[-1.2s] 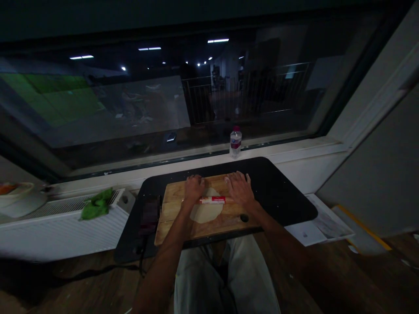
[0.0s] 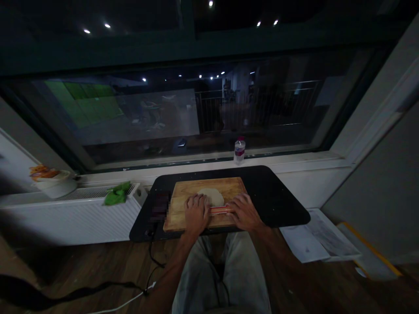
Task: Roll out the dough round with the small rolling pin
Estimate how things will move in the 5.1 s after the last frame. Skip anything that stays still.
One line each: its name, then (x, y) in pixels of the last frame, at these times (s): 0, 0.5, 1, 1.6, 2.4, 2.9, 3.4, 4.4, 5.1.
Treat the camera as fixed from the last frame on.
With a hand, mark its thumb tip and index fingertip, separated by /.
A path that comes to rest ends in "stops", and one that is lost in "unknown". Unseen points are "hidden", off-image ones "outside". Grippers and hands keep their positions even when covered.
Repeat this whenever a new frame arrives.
small wooden rolling pin with red label: (220, 210) (219, 181) (219, 183) (208, 199) (210, 199) (210, 196) (209, 196) (210, 207) (210, 204)
left hand: (205, 203)/(206, 196) (223, 208)/(209, 193) (211, 212)/(210, 196) (188, 193)/(191, 187) (198, 190)/(199, 187) (199, 184)/(199, 184) (196, 183)/(194, 182) (197, 203)/(196, 193) (197, 198)/(197, 191)
right hand: (228, 213)/(225, 206) (231, 192)/(230, 187) (229, 194)/(230, 190) (221, 202)/(218, 195) (219, 186)/(219, 182) (218, 181)/(220, 179) (217, 181)/(219, 177) (222, 200)/(223, 191) (220, 195)/(221, 187)

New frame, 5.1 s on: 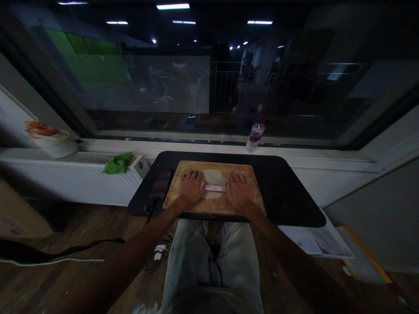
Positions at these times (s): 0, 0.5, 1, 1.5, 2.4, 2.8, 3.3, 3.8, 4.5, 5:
small wooden rolling pin with red label: (215, 188) (214, 183) (212, 188) (208, 194) (206, 196) (209, 189) (213, 185) (210, 189) (206, 195) (207, 197)
left hand: (201, 180)/(203, 173) (202, 169)/(204, 166) (203, 175)/(209, 167) (198, 180)/(204, 172) (195, 184)/(202, 176) (202, 177)/(207, 169) (205, 170)/(208, 164) (202, 177)/(206, 169) (197, 186)/(203, 178) (196, 189)/(202, 181)
right hand: (227, 181)/(228, 172) (223, 169)/(225, 161) (224, 184)/(229, 173) (216, 196)/(223, 184) (211, 204)/(219, 189) (219, 186)/(224, 176) (224, 171)/(227, 165) (221, 182)/(226, 172) (216, 196)/(221, 183) (214, 199)/(218, 187)

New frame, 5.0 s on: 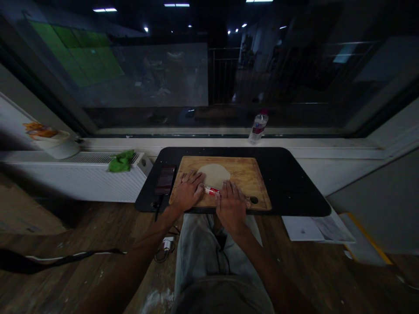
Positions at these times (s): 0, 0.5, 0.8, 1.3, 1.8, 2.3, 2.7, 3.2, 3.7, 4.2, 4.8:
small wooden rolling pin with red label: (211, 191) (216, 182) (224, 177) (230, 163) (232, 162) (224, 166) (222, 174) (221, 174) (222, 177) (220, 182) (221, 192)
flat pale dough round: (214, 177) (214, 177) (214, 177) (215, 176) (221, 181) stops
left hand: (200, 184)/(206, 176) (207, 167)/(208, 159) (207, 166)/(197, 156) (231, 183)/(213, 165) (228, 192)/(222, 170) (223, 194)/(226, 179) (205, 167)/(208, 166) (203, 169)/(211, 159) (210, 166)/(211, 160) (206, 177)/(208, 170) (207, 193)/(210, 181)
right hand: (219, 193)/(222, 181) (223, 181)/(221, 172) (236, 185)/(232, 177) (242, 176)/(240, 168) (243, 175)/(241, 167) (239, 178)/(236, 169) (235, 180)/(229, 173) (234, 168)/(229, 162) (233, 163)/(235, 155) (236, 176)/(237, 165) (238, 191)/(238, 179)

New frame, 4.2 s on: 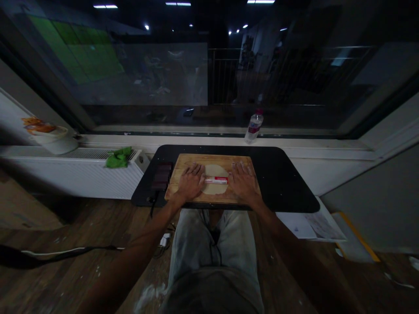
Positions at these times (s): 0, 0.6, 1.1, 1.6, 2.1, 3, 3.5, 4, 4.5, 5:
small wooden rolling pin with red label: (216, 180) (216, 189) (216, 187) (215, 177) (215, 178) (213, 187) (214, 190) (213, 180) (213, 180) (214, 193)
left hand: (202, 175)/(204, 168) (202, 189)/(205, 178) (201, 182)/(203, 174) (200, 167)/(201, 154) (201, 167)/(203, 155) (199, 182)/(199, 172) (199, 188)/(198, 178) (199, 170)/(198, 164) (199, 172)/(198, 162) (200, 191)/(201, 179)
right hand: (231, 173)/(232, 163) (232, 188)/(233, 177) (231, 186)/(232, 175) (228, 169)/(229, 159) (227, 174)/(228, 163) (227, 183)/(231, 172) (228, 188)/(231, 176) (224, 170)/(227, 162) (224, 172)/(224, 162) (226, 192)/(226, 178)

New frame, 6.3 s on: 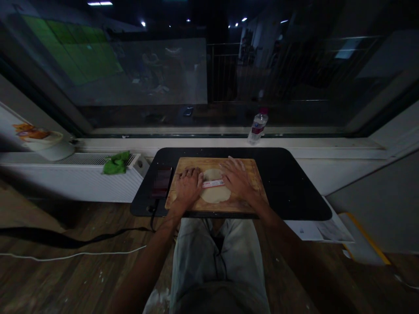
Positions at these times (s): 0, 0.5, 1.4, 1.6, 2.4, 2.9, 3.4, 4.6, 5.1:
small wooden rolling pin with red label: (213, 183) (217, 172) (222, 168) (219, 169) (217, 177) (216, 176) (217, 182) (215, 191) (216, 182)
left hand: (200, 174)/(198, 170) (205, 181)/(193, 165) unknown
right hand: (222, 174)/(219, 165) (235, 179)/(231, 172) (239, 178)/(236, 170) (237, 179)/(235, 171) (229, 172)/(227, 173) (234, 165)/(239, 156) (232, 176)/(234, 166) (231, 191)/(232, 178) (230, 174)/(230, 163)

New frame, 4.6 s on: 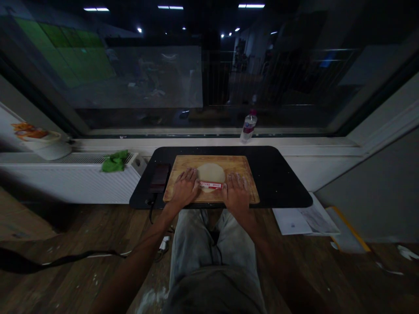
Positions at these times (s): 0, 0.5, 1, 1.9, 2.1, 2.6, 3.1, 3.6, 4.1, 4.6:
small wooden rolling pin with red label: (211, 185) (212, 177) (210, 176) (218, 177) stops
left hand: (196, 180)/(198, 171) (199, 167)/(201, 159) (201, 163)/(204, 162) (201, 163)/(201, 168) stops
right hand: (225, 184)/(226, 173) (224, 169)/(225, 160) (216, 175)/(213, 172) (209, 190)/(209, 191) (210, 189)/(207, 187) (210, 189)/(205, 189) (209, 189)/(206, 189) (212, 189)/(209, 189) stops

